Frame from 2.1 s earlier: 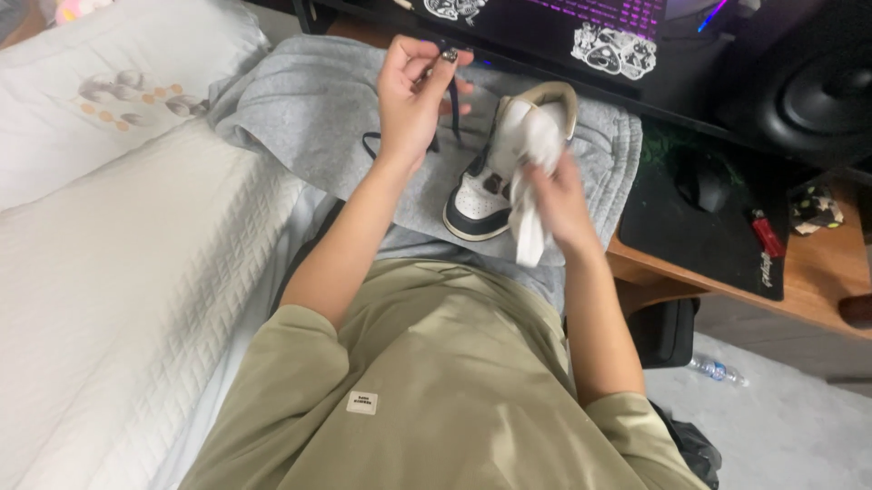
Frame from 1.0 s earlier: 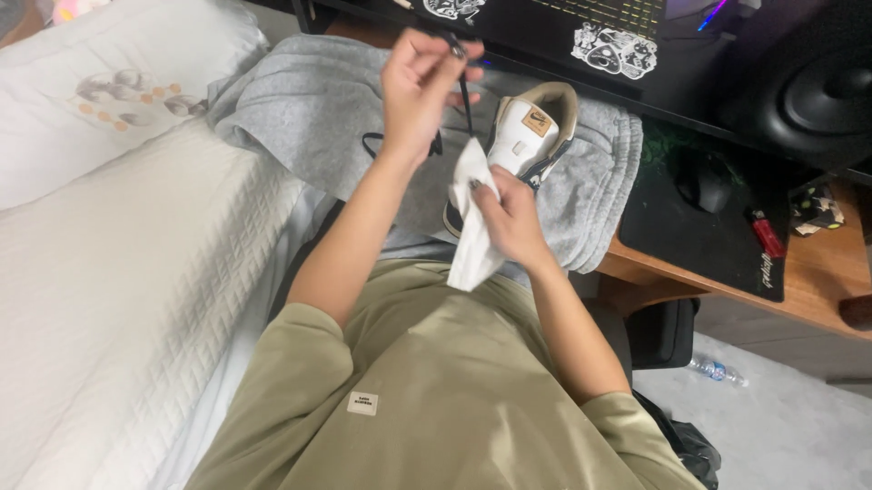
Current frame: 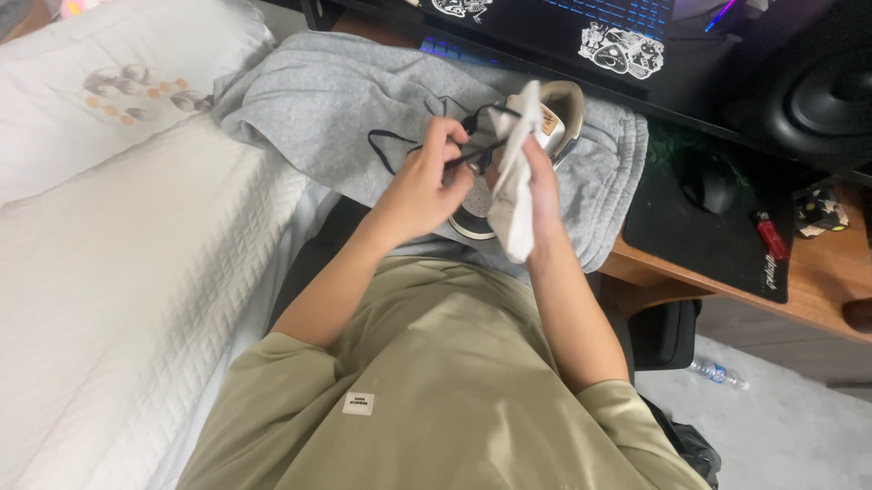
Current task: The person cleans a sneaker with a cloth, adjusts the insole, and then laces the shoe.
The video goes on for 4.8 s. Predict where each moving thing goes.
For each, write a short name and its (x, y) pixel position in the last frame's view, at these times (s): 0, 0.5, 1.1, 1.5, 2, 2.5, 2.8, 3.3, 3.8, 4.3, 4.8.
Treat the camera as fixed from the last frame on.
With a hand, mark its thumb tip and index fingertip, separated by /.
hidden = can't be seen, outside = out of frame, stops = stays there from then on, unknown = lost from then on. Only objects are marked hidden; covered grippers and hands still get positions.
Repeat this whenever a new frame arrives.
white cleaning cloth: (515, 177) (480, 192) (559, 168) (524, 185) (547, 187) (523, 201) (517, 195) (520, 194) (511, 193) (557, 175) (520, 181)
black shoelace: (470, 150) (385, 143) (468, 153) (486, 141) (480, 152) (500, 154) (485, 226) (464, 247) (441, 267) (477, 153) (487, 155)
left hand: (466, 168)/(464, 144) (463, 170)/(453, 159) (411, 188)/(412, 169) (492, 168)/(492, 167) (437, 165)/(434, 165) (500, 183)/(496, 186) (498, 169)/(505, 171) (487, 191)/(477, 212) (492, 183)/(498, 178) (429, 164)/(435, 177) (477, 161)/(479, 179)
right hand: (522, 134)/(498, 143) (488, 156)/(478, 167) (568, 125)/(558, 133) (518, 148)/(514, 140) (562, 137)/(551, 146) (527, 155)/(505, 161) (520, 160)/(499, 163) (540, 140)/(522, 136) (527, 143)/(508, 137) (588, 126)/(569, 123) (540, 129)/(524, 125)

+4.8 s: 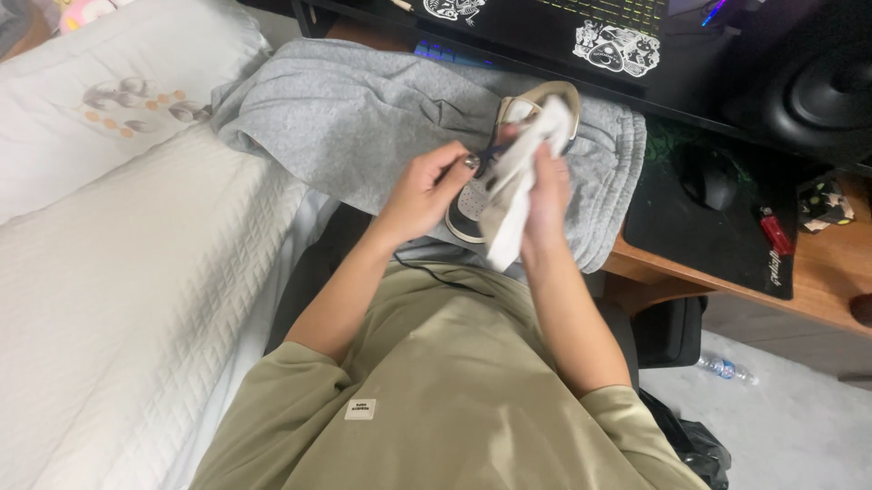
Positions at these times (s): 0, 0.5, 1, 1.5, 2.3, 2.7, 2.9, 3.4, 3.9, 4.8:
white cleaning cloth: (518, 184) (496, 192) (532, 175) (491, 195) (493, 187) (524, 181) (536, 181) (530, 180) (541, 181) (522, 194)
black shoelace: (484, 159) (423, 261) (473, 160) (428, 263) (426, 260) (483, 157) (480, 165) (457, 152) (493, 176) (485, 175)
left hand: (473, 165)/(476, 183) (479, 167)/(482, 155) (444, 168)/(442, 184) (494, 157)/(479, 133) (480, 168)/(474, 174) (466, 173)/(454, 195) (461, 177)/(447, 202) (422, 171)/(417, 172) (476, 192)/(478, 208) (473, 179)/(466, 207)
right hand: (537, 132)/(520, 127) (512, 139)/(499, 141) (552, 132)/(539, 124) (505, 142)/(498, 145) (511, 142)/(504, 140) (544, 134)/(532, 136) (557, 133)/(545, 130) (548, 132)/(535, 132) (573, 129)/(556, 129) (532, 140)/(520, 133)

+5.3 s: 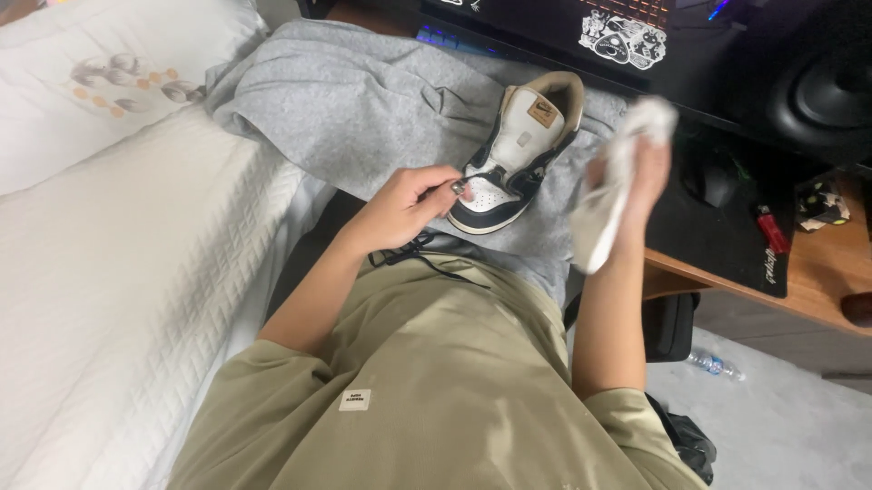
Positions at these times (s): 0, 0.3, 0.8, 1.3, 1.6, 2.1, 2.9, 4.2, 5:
white cleaning cloth: (610, 184) (537, 219) (558, 200) (549, 177) (538, 185) (550, 159) hidden (531, 224) (534, 229)
left hand: (458, 185)/(451, 211) (491, 149)/(489, 169) (512, 131)/(491, 166) (501, 160)/(483, 131) (488, 143)/(476, 152) (489, 138)/(481, 139) (478, 141)/(475, 148) (485, 141)/(478, 142) (486, 146)/(481, 148)
right hand: (635, 132)/(638, 129) (524, 190)/(498, 151) (506, 158)/(505, 151) (537, 131)/(539, 111) (516, 147)/(519, 136) (558, 127)/(567, 118) (489, 174)/(481, 158) (498, 170)/(489, 163) (503, 177)/(493, 170)

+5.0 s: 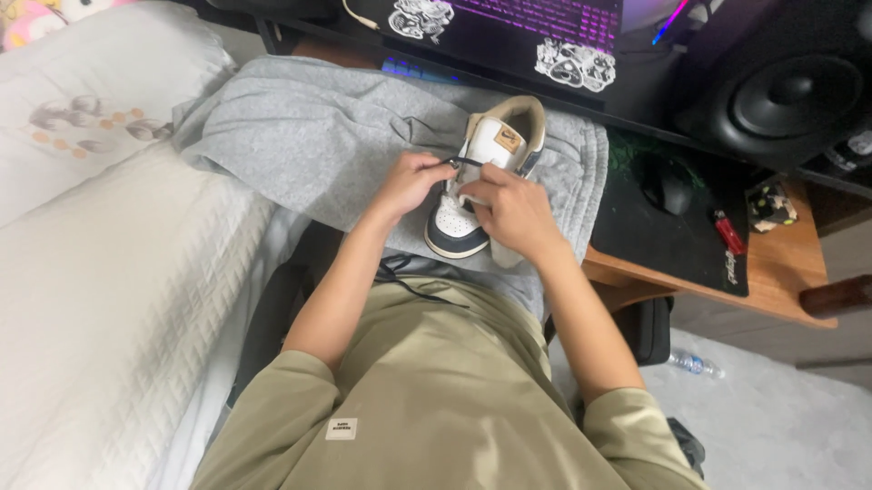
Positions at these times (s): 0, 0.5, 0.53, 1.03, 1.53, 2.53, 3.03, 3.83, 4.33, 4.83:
white cleaning cloth: (504, 253) (536, 263) (537, 263) (570, 185) (564, 188) stops
black shoelace: (402, 275) (403, 279) (404, 279) (404, 278) (393, 272) (515, 206) (585, 168) (578, 190) (490, 171) (475, 161)
left hand: (455, 170)/(451, 172) (452, 172)/(451, 179) (451, 172)/(450, 180) (463, 171)/(458, 167) (492, 138)/(495, 135) unknown
right hand: (474, 200)/(464, 194) (502, 216)/(494, 203) (503, 217)/(494, 204) (603, 161)/(596, 140) (505, 177)/(509, 157) (722, 87)/(753, 36) (623, 86)/(645, 114) (613, 84)/(585, 67) (606, 126)/(602, 133) (515, 281)/(512, 262)

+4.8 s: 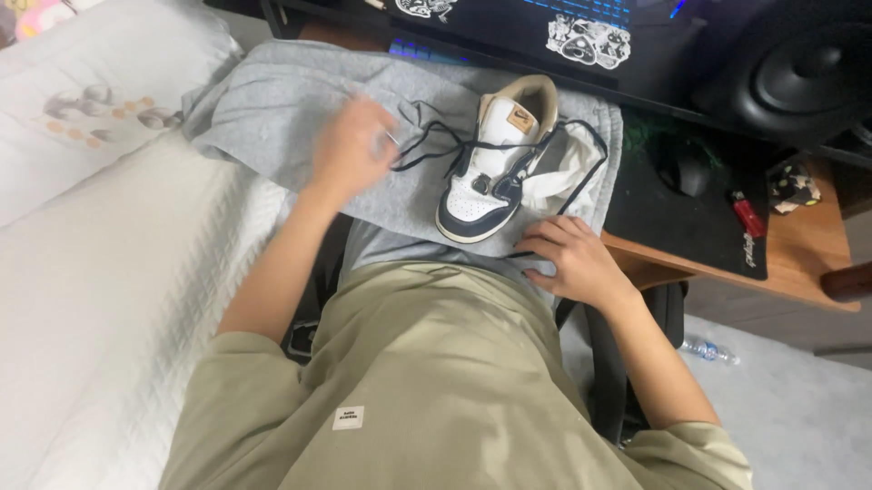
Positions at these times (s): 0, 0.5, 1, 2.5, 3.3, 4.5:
left hand: (389, 145)/(391, 134) (435, 178)/(446, 173) (435, 162)/(440, 167) (452, 168)/(454, 169) (470, 177)/(464, 163) (453, 174)/(465, 120)
right hand: (524, 267)/(521, 248) (531, 220)/(523, 215) (524, 181)/(514, 177) (502, 200)/(506, 201) (504, 199)/(502, 194) (486, 192)/(483, 176)

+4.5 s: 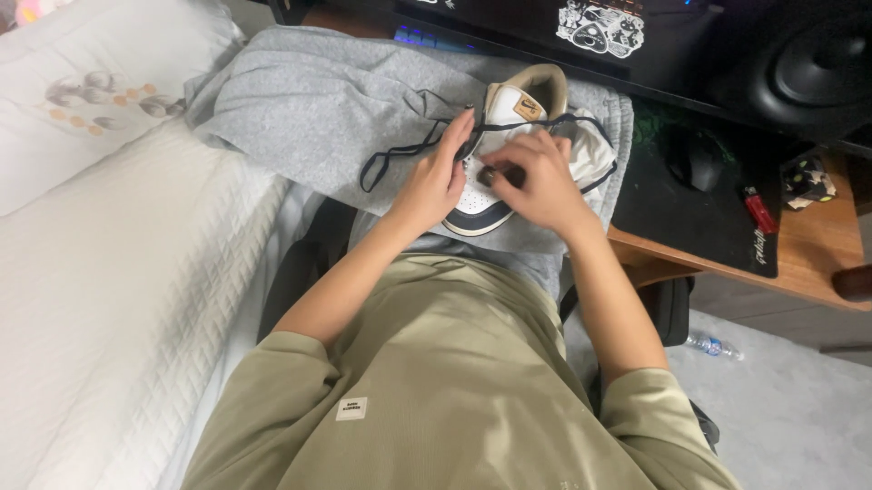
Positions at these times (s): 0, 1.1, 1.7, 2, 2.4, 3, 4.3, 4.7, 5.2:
black shoelace: (493, 128) (492, 125) (495, 119) (494, 118) (493, 116) (489, 134) (493, 118) (496, 119) (479, 144)
left hand: (458, 165)/(472, 111) (458, 163)/(473, 106) (468, 145)/(476, 108) (473, 149)/(476, 126) (469, 146)/(464, 129) (463, 143)/(471, 126) (490, 185)/(496, 174) (496, 181)/(497, 180) (358, 85)/(374, 73)
right hand: (492, 184)/(489, 168) (474, 161)/(482, 159) (478, 165)/(482, 161) (489, 161)/(496, 158) (493, 163)/(501, 145) (542, 142)/(543, 147) (508, 199)/(509, 162) (508, 198)/(515, 171) (508, 198)/(525, 181)

